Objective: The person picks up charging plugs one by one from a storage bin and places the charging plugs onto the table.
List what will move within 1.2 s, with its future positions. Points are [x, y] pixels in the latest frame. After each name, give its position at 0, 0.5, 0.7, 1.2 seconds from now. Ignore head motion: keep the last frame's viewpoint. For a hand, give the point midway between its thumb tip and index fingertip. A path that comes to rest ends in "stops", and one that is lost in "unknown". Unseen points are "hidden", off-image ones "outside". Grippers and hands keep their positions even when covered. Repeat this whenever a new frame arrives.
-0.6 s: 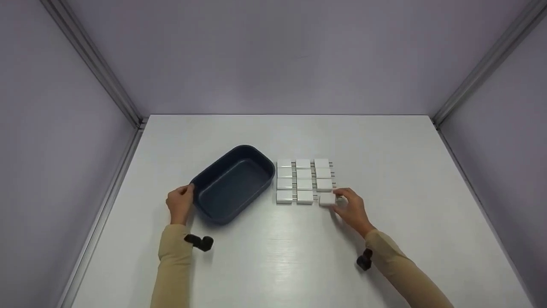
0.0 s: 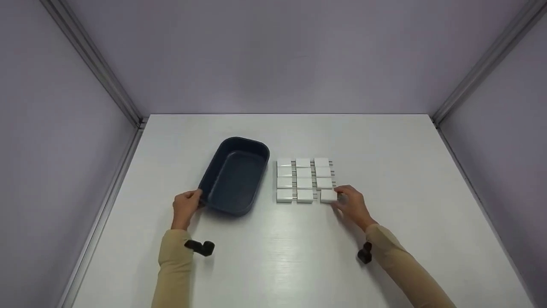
left hand: [203, 190] [213, 197] [217, 198] [218, 199]

